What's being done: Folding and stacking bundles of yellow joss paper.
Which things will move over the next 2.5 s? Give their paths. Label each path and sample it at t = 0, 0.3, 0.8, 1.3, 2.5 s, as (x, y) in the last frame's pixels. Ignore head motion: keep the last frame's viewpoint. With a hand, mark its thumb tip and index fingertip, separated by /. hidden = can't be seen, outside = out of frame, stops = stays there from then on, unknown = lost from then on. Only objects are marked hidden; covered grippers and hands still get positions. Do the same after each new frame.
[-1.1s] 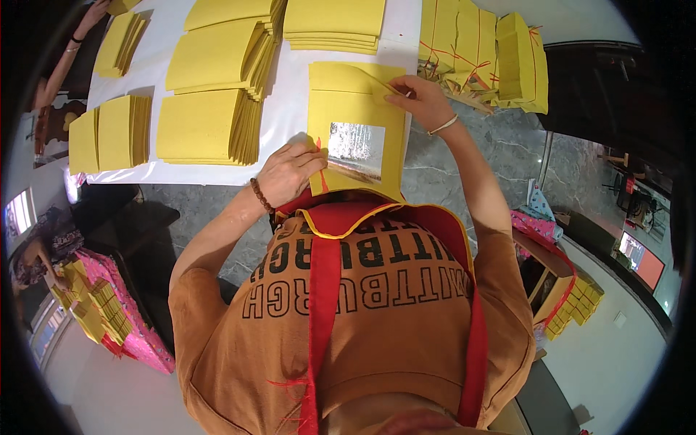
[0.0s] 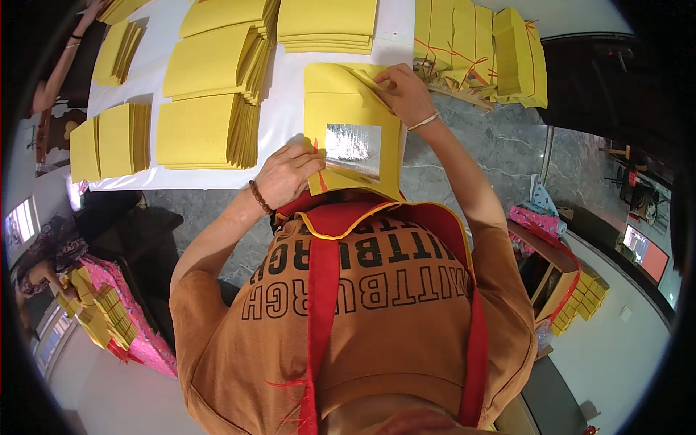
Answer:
left hand: (311, 173)/(320, 161) (312, 172)/(321, 161) (311, 174)/(320, 162) (308, 172)/(320, 160) (319, 160)/(322, 151)
right hand: (378, 92)/(380, 80) (377, 94)/(376, 82) (389, 74)/(388, 62) (389, 66)/(387, 62) (401, 164)/(389, 153)

